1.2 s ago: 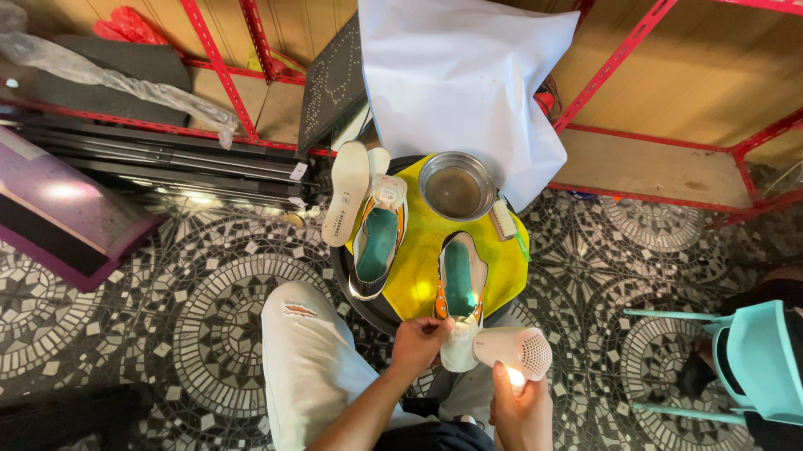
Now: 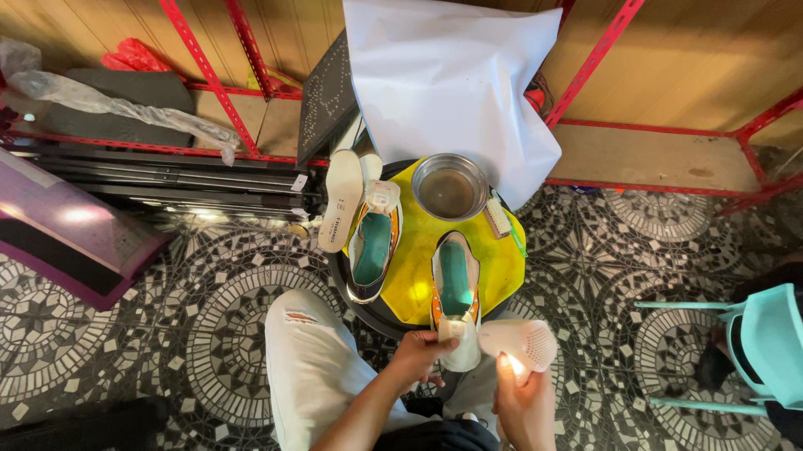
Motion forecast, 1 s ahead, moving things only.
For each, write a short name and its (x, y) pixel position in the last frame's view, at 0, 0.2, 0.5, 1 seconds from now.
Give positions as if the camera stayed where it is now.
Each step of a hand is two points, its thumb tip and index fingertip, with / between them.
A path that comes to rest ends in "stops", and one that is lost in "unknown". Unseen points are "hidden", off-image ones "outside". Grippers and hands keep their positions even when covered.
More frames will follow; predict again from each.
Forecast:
pale pink hair dryer: (521, 343) (502, 347) (499, 346) (519, 350)
left hand: (460, 343)/(459, 347) (463, 361)/(460, 362) (458, 383)/(449, 379) (450, 269)/(422, 268)
right hand: (504, 361)/(506, 374) (491, 364)/(494, 369) (487, 365)/(490, 371) (504, 364)/(501, 373)

